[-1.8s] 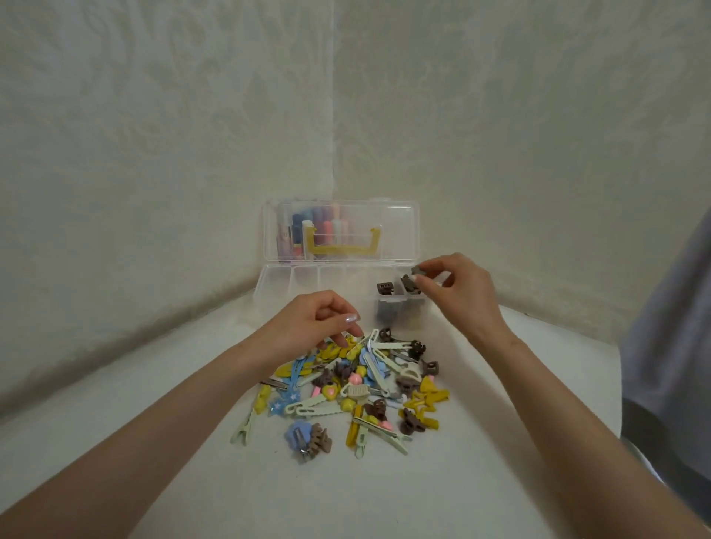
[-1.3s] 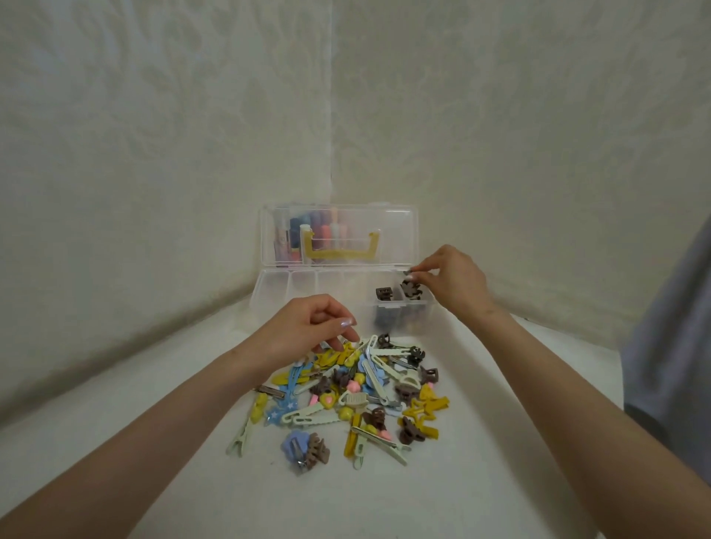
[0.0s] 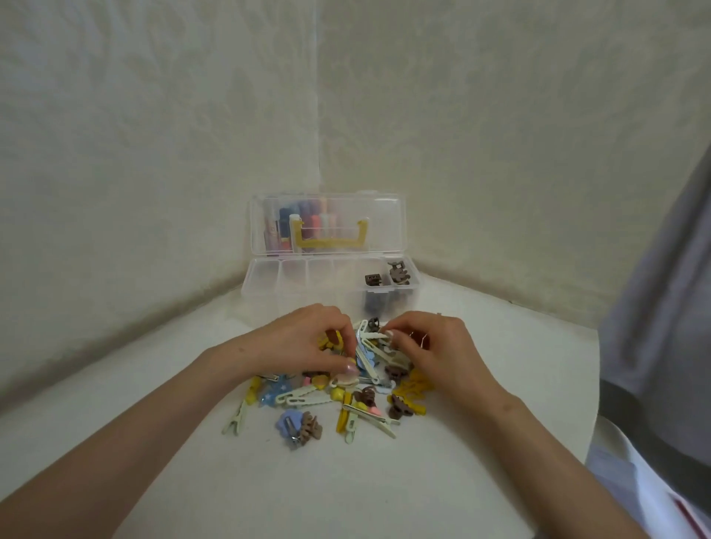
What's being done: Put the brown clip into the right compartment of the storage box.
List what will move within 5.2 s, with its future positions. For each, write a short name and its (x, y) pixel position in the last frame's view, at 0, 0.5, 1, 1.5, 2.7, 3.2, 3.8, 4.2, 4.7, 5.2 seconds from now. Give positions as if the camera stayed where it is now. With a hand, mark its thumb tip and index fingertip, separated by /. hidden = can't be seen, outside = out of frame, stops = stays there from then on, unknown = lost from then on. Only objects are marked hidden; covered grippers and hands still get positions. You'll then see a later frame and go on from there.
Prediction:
gray-brown claw clip: (334, 359) (334, 359) (334, 359) (334, 359) (334, 359) (355, 338) (364, 251) (350, 280) stops
dark brown claw clip: (373, 325) (373, 325) (373, 325) (373, 325) (373, 325) (373, 325) (373, 325) (373, 325) (381, 321) (386, 285)
reddish-brown claw clip: (364, 396) (364, 396) (368, 378) (371, 366) stops
left hand: (360, 369)/(355, 356) (355, 345)/(346, 344) (354, 340)/(346, 340) (354, 342)/(347, 343) (313, 350)/(303, 335) (332, 338)/(326, 332) (334, 291)/(315, 295) (327, 288)/(310, 292) (317, 280)/(316, 268) (358, 323)/(356, 314)
right hand: (390, 333)/(381, 334) (385, 350)/(371, 345) (366, 377)/(365, 369) (384, 355)/(378, 351) (354, 355)/(345, 338) (355, 341)/(358, 336) (370, 248)/(372, 251) (402, 266)/(399, 265) (379, 312)/(388, 317) (392, 279)/(392, 290)

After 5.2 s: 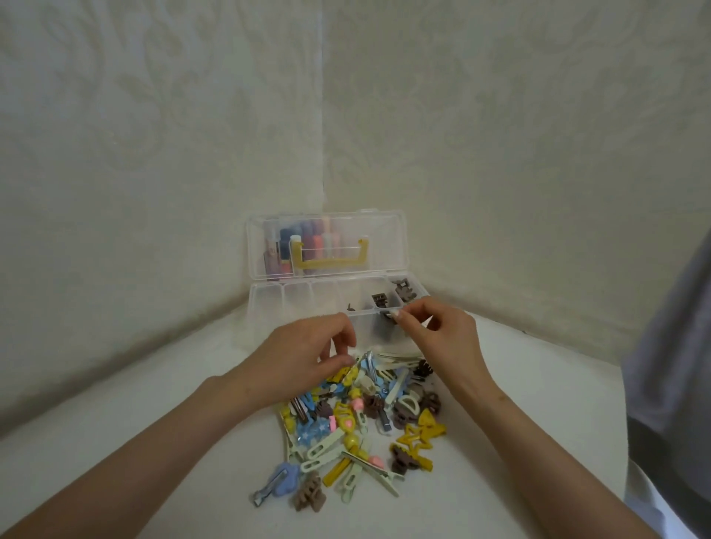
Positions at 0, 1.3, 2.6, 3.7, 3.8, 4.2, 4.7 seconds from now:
taupe claw clip: (324, 409) (319, 409) (363, 325) hidden hidden hidden hidden
reddish-brown claw clip: (373, 406) (373, 406) (373, 406) (366, 358) (360, 352) (356, 338) (349, 290)
left hand: (358, 357)/(356, 348) (320, 428)/(324, 395) (356, 328)/(349, 326) (367, 350)/(373, 351) (362, 342)/(369, 344) (351, 334)/(359, 338) (349, 282)/(345, 285)
right hand: (396, 310)/(396, 321) (366, 331)/(367, 339) (363, 330)/(369, 317) (408, 310)/(403, 309) (413, 337)/(408, 334) (436, 371)/(412, 364) (421, 367)/(413, 357)

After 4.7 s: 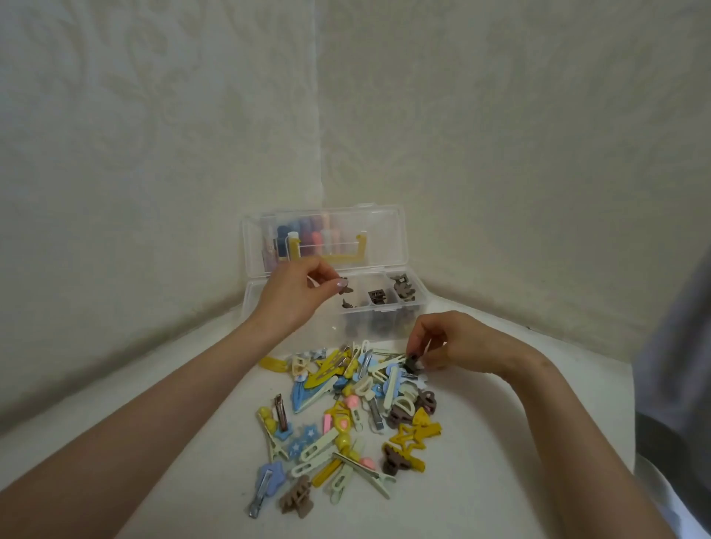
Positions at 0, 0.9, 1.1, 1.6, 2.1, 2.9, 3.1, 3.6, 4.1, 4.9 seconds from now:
black claw clip: (413, 363) (405, 336) (401, 322) (385, 303) hidden hidden hidden hidden hidden hidden
taupe looped claw clip: (398, 415) (398, 415) (396, 414) (390, 412) (384, 410) (374, 382) (367, 360) (346, 275) (348, 300) hidden
cream looped claw clip: (404, 403) (404, 403) (404, 403) (404, 403) (404, 403) (404, 403) (404, 398) (405, 382) (407, 364) (350, 299)
left hand: (344, 279)/(340, 282) (387, 369)/(385, 371) (405, 410)/(412, 386) (406, 418)/(401, 393) (394, 410)/(388, 395) (384, 385)/(377, 374) (373, 364)/(369, 357) (349, 271)/(344, 264) (348, 333)/(352, 326) (378, 403)/(381, 384)
right hand: (419, 365)/(411, 355) (401, 335)/(398, 324) (401, 324)/(383, 305) (391, 314)/(385, 298) (379, 287)/(371, 273) (401, 390)/(409, 388) (405, 381)/(413, 385) (404, 366)/(411, 372) (411, 349)/(414, 357) (361, 262)/(365, 266)

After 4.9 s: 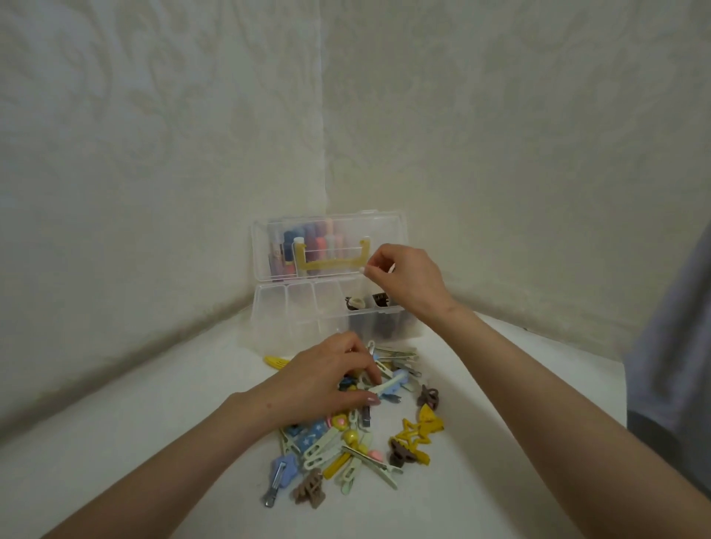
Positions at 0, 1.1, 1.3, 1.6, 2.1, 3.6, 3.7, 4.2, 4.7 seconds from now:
taupe round claw clip: (429, 397) (419, 382) (405, 367) (381, 313) hidden hidden hidden hidden hidden
chocolate brown claw clip: (401, 452) (401, 452) (401, 452) (401, 452) (401, 452) (393, 399) (393, 359) hidden hidden
left hand: (383, 400)/(385, 382) (427, 390)/(429, 373) (407, 375)/(416, 362) (384, 322)/(396, 306) (356, 288)/(357, 273) (334, 346)/(341, 345) (323, 340)/(331, 342) (304, 322)/(314, 323) (324, 342)/(330, 343)
right hand: (365, 266)/(368, 270) (436, 349)/(434, 356) (433, 350)/(433, 358) (433, 351)/(431, 359) (434, 352)/(430, 358) (400, 402)/(392, 393) (396, 361)/(394, 356) (357, 283)/(355, 278) (354, 370)/(351, 372)

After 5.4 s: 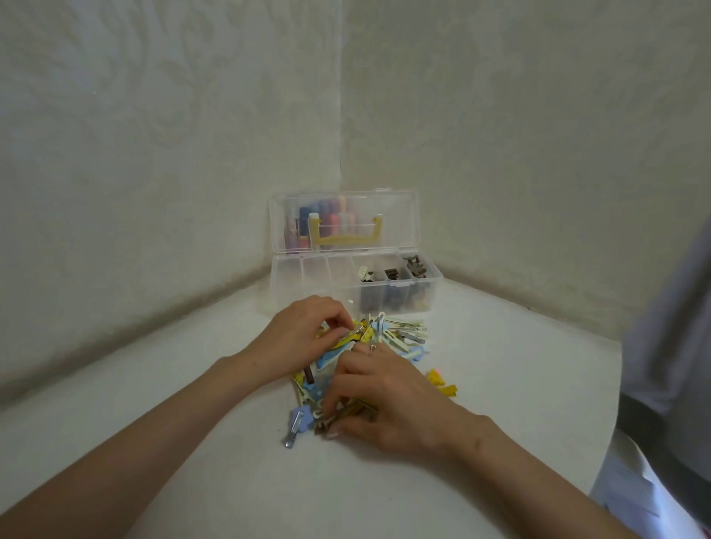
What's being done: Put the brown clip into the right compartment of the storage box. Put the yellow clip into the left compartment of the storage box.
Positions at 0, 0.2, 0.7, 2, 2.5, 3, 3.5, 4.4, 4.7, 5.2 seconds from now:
tan claw clip: (324, 426) (330, 418) (386, 272) hidden hidden hidden hidden hidden hidden hidden
cream square claw clip: hidden hidden (325, 336) (346, 294) (410, 266) (422, 262) (394, 280) stops
cream open-frame claw clip: hidden hidden hidden hidden hidden hidden hidden (383, 338) (403, 273) (370, 276)
left hand: (349, 327)/(352, 328) (348, 326)/(351, 328) (343, 348)/(348, 332) (342, 291)/(341, 279) (316, 299)/(319, 286) (295, 290)/(308, 286) (328, 302)/(332, 295) (355, 357)/(355, 344) (355, 342)/(361, 328) (350, 340)/(349, 333)
right hand: (323, 426)/(325, 409) (331, 411)/(338, 403) (391, 269)/(398, 273) (340, 310)/(346, 286) (405, 273)/(409, 267) (419, 266)/(424, 263) (413, 277)/(406, 274) (387, 343)/(382, 333) (404, 279)/(405, 270) (390, 264)/(379, 258)

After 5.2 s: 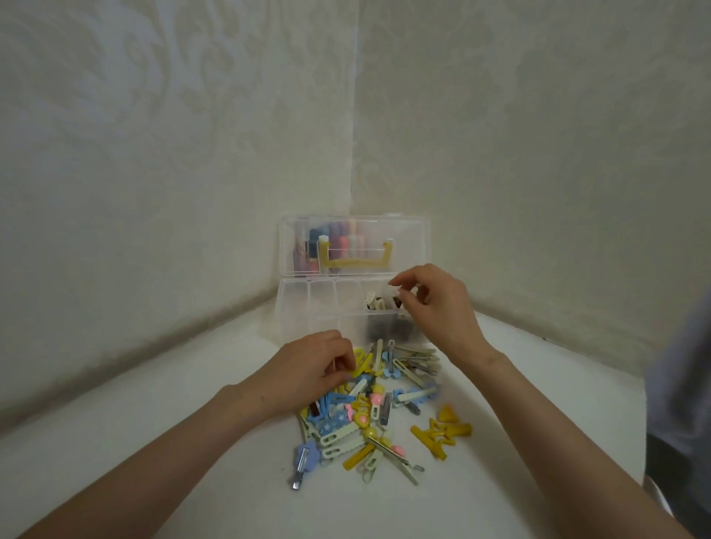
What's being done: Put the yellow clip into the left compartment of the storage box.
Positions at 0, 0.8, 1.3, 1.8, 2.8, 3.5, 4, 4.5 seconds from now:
yellow alligator clip: hidden (358, 343) (337, 313) (340, 280) hidden (347, 325) hidden hidden
yellow teardrop clip: (355, 358) (355, 358) (369, 353) (384, 348) (380, 300) (351, 320) stops
yellow decorated clip: hidden hidden hidden (367, 367) (367, 367) (369, 360) (386, 322) (347, 292)
left hand: (360, 371)/(358, 363) (349, 333)/(344, 341) (327, 300)/(326, 304) (335, 258)/(340, 253) (368, 308)/(365, 308) (345, 277)/(338, 276) (375, 332)/(380, 321) (339, 286)/(342, 288)
right hand: (401, 292)/(391, 286) (393, 353)/(385, 349) (376, 364)/(353, 344) (386, 352)/(376, 346) (387, 331)/(395, 311) (370, 359)/(371, 356) (403, 314)/(398, 318) (360, 361)/(351, 355)

